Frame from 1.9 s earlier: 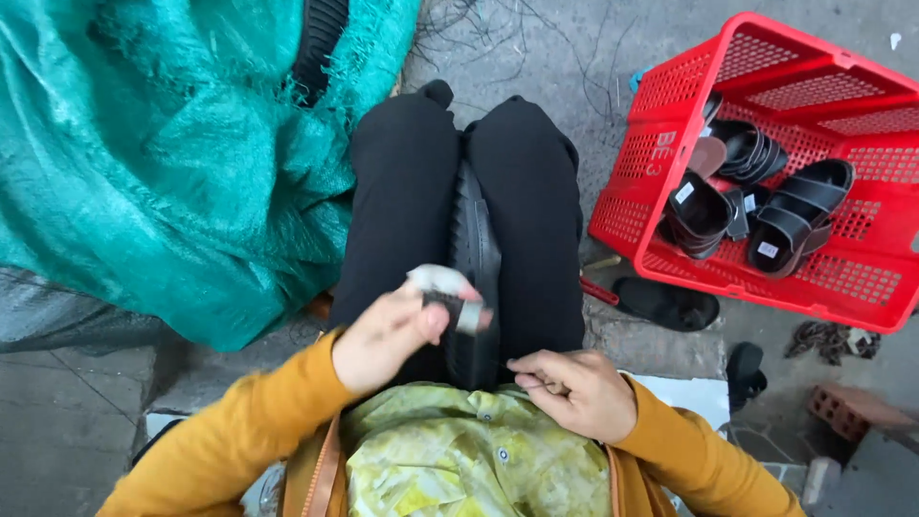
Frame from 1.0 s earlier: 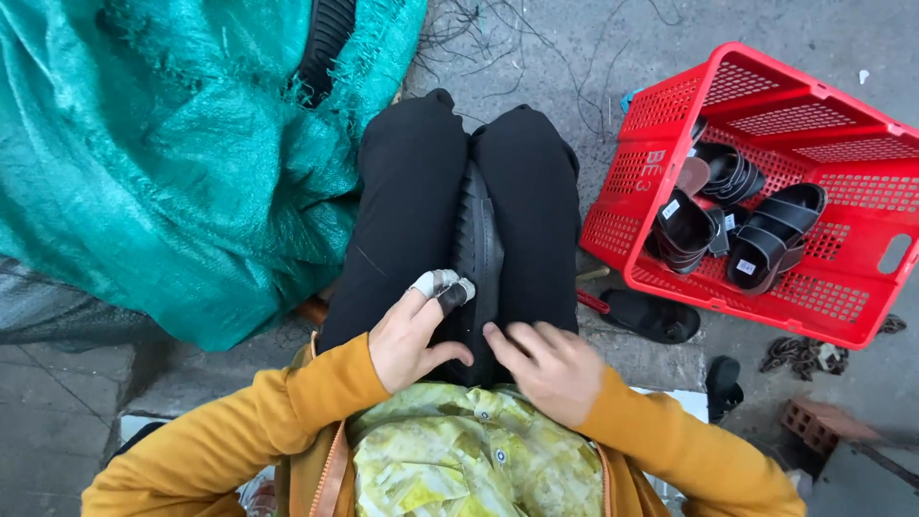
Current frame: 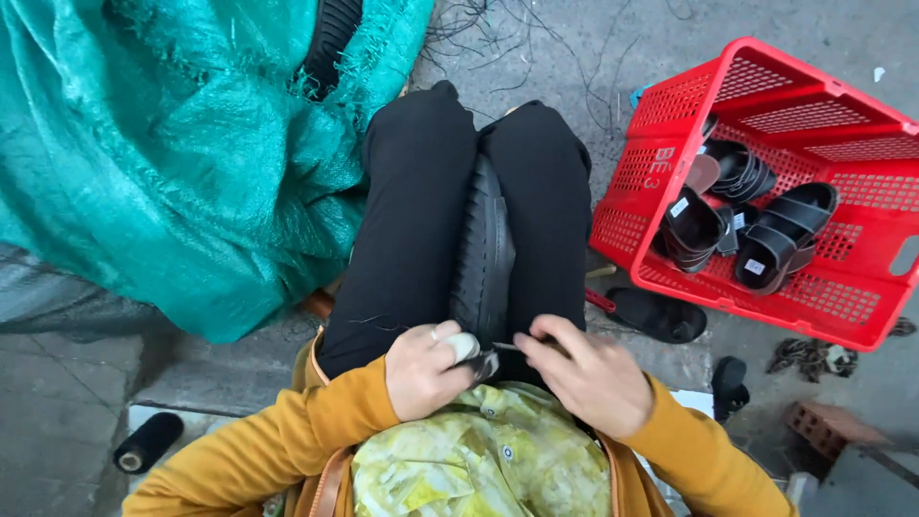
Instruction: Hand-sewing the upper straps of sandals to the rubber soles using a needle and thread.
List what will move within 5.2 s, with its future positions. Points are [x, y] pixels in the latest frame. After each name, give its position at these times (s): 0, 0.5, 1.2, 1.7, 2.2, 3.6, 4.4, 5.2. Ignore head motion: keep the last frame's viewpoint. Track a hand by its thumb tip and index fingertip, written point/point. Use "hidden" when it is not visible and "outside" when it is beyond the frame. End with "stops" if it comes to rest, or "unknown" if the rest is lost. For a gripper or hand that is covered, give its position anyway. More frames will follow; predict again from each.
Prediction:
wooden-handled sewing awl: [528, 346] [524, 347] [524, 357] [538, 336] [508, 326] hidden [544, 326] [512, 335]
black sewing thread: [368, 322] [365, 313] [402, 283] [432, 259] [380, 273] hidden hidden hidden
left hand: [485, 365]/[480, 366] [487, 359]/[478, 353] [463, 345]/[458, 356] [406, 203]/[408, 180] [479, 351]/[480, 276] [472, 357]/[459, 312] [423, 266]/[445, 224] [457, 371]/[445, 370]
right hand: [543, 366]/[522, 341] [546, 358]/[544, 347] [523, 375]/[515, 328] [532, 347]/[506, 320] [520, 350]/[497, 318] [720, 323]/[713, 299] [537, 339]/[508, 313] [510, 350]/[508, 321]

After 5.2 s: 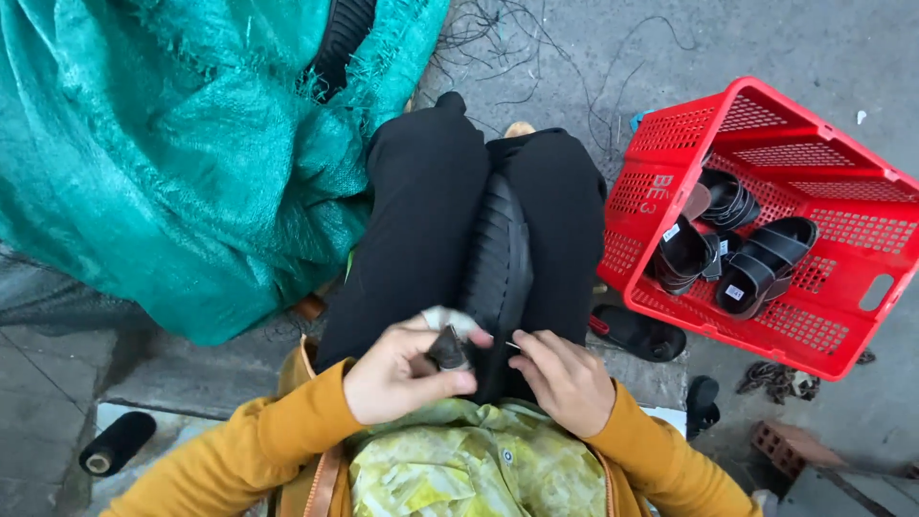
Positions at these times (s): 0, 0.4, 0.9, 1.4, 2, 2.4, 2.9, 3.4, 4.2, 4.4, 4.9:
wooden-handled sewing awl: [520, 348] [552, 355] [551, 383] [568, 385] [557, 335] [506, 327] [510, 336] [575, 346] [566, 368] [555, 359] [559, 327]
black sewing thread: hidden hidden hidden hidden [407, 239] [391, 266] hidden hidden hidden hidden hidden
left hand: [468, 385]/[455, 383] [479, 360]/[484, 324] [493, 377]/[479, 378] [488, 336]/[498, 346] [465, 309]/[489, 256] [486, 355]/[485, 281] [468, 367]/[477, 354] [494, 351]/[508, 332] [484, 319]/[484, 333] [479, 186]/[483, 224] [485, 344]/[492, 276]
right hand: [517, 362]/[517, 334] [554, 367]/[539, 356] [606, 394]/[601, 382] [542, 380]/[535, 369] [545, 344]/[518, 316] [508, 334]/[499, 318] [510, 349]/[512, 324] [585, 360]/[546, 336] [540, 364]/[532, 350] [530, 351]/[518, 338] [549, 337]/[520, 310]

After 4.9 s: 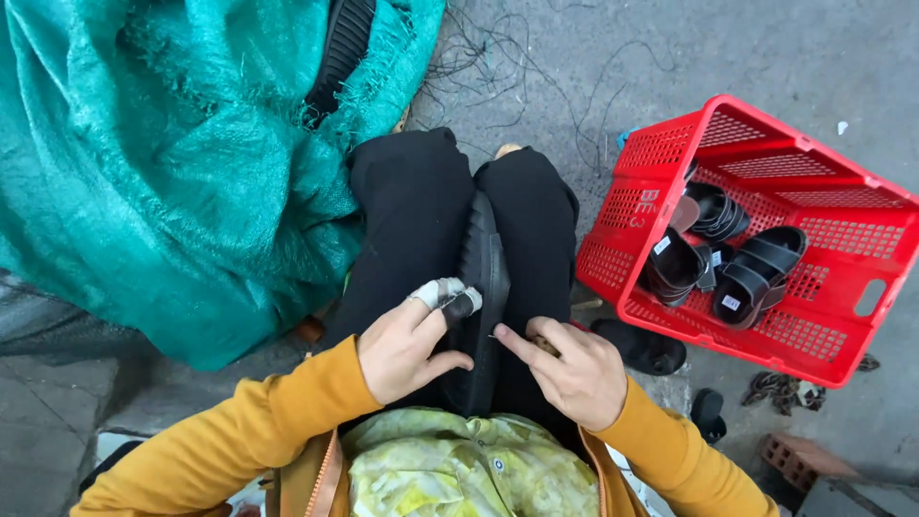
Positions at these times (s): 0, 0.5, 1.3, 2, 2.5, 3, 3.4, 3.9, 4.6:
wooden-handled sewing awl: [540, 343] [491, 346] [555, 376] [530, 383] [517, 339] [526, 337] [496, 336] [610, 322] [521, 335]
black sewing thread: hidden hidden hidden hidden [411, 253] [384, 267] hidden hidden [441, 292]
left hand: [468, 363]/[470, 296] [468, 374]/[446, 336] [479, 367]/[491, 354] [459, 367]/[443, 348] [376, 148]/[390, 167] [469, 354]/[466, 287] [458, 380]/[445, 368] [463, 342]/[469, 320] [472, 350]/[468, 295]
right hand: [532, 354]/[501, 328] [498, 359]/[496, 338] [561, 390]/[527, 362] [512, 386]/[505, 345] [508, 348]/[497, 318] [525, 345]/[493, 312] [502, 356]/[502, 330] [598, 353]/[565, 312] [524, 348]/[499, 317]

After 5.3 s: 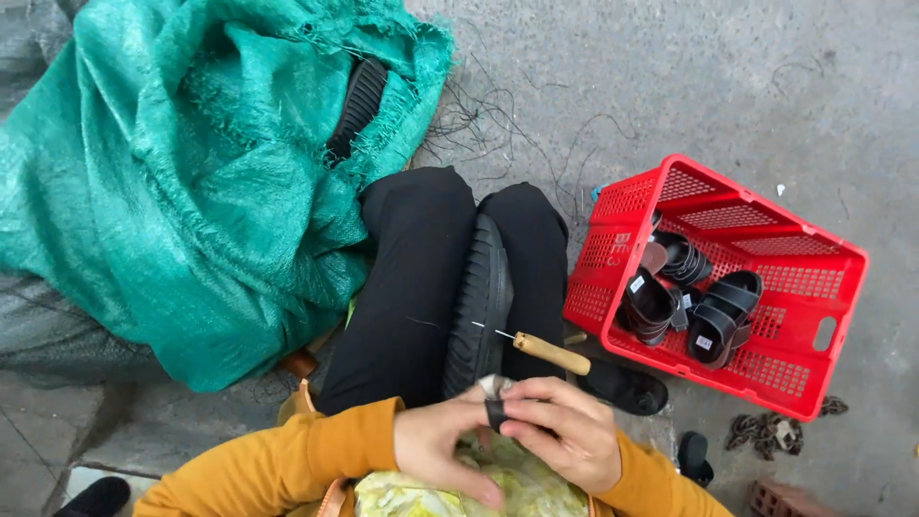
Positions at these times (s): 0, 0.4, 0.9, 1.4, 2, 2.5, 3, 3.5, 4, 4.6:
wooden-handled sewing awl: [541, 349] [541, 349] [501, 332] [533, 351] [543, 373] [545, 377] [534, 328] [515, 327] [507, 331] [499, 334]
black sewing thread: [428, 323] [428, 323] hidden hidden [400, 330] [426, 312] [450, 294] [403, 279] hidden hidden
left hand: [489, 484]/[523, 432] [487, 496]/[491, 472] [452, 365]/[453, 351] [472, 358]/[475, 335] [478, 367]/[475, 363] [465, 314]/[481, 312] [425, 268]/[441, 229] [480, 354]/[482, 296] [452, 336]/[474, 325] [413, 306]/[418, 258]
right hand: [506, 437]/[507, 412] [499, 441]/[490, 426] [510, 349]/[504, 325] [524, 364]/[503, 335] [571, 371]/[547, 371] [518, 378]/[510, 362] [527, 344]/[501, 318] [522, 349]/[499, 318] [514, 349]/[510, 323] [506, 350]/[502, 322]

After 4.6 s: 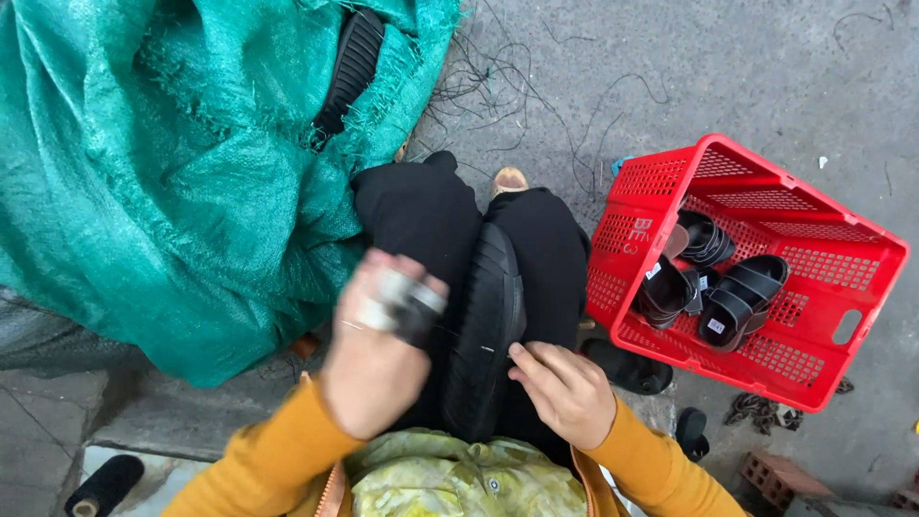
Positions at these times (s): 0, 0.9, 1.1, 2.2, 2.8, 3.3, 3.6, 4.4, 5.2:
black rubber-soled sandal: [485, 327] [501, 314] [507, 319] [487, 319] [494, 323] [486, 314] [477, 300] [489, 316] [492, 310]
wooden-handled sewing awl: [510, 356] [584, 371] [557, 361] [544, 346] [514, 337] [530, 358] [546, 355] [533, 382] [545, 338]
black sewing thread: hidden [393, 341] [398, 334] [458, 309] [412, 281] hidden hidden hidden hidden
left hand: [414, 328]/[420, 278] [500, 374]/[522, 348] [497, 380]/[505, 379] [406, 223]/[417, 195] [490, 366]/[495, 302] [471, 375]/[481, 358] [494, 364]/[483, 335] [482, 369]/[462, 350] [469, 327]/[486, 276]
right hand: [517, 370]/[514, 346] [592, 385]/[555, 358] [548, 377]/[538, 353] [537, 357]/[513, 334] [530, 365]/[508, 332] [516, 368]/[523, 342] [550, 380]/[556, 384] [524, 383]/[527, 343] [540, 347]/[513, 322]

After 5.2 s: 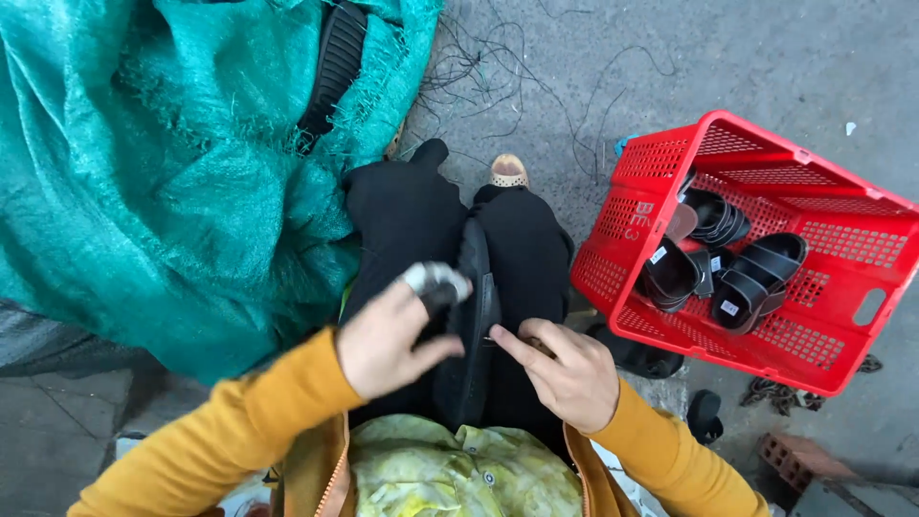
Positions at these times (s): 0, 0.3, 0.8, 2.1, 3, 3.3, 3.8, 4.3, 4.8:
black rubber-soled sandal: [472, 319] [470, 321] [466, 326] [474, 304] [482, 300] [482, 300] [466, 313] stops
wooden-handled sewing awl: [533, 343] [524, 343] [484, 343] [735, 378] [544, 384] [518, 367] [526, 333] [500, 339] [526, 343]
left hand: [451, 335]/[465, 284] [468, 361]/[466, 302] [471, 368]/[464, 311] [469, 380]/[459, 383] [466, 349]/[477, 355] [451, 197]/[462, 237] [464, 351]/[462, 292] [463, 374]/[444, 365] [464, 358]/[459, 316]
right hand: [529, 352]/[497, 329] [527, 352]/[491, 327] [498, 352]/[489, 338] [665, 404]/[685, 395] [520, 381]/[511, 365] [508, 368]/[500, 343] [526, 346]/[491, 317] [499, 353]/[504, 330] [518, 352]/[492, 325]

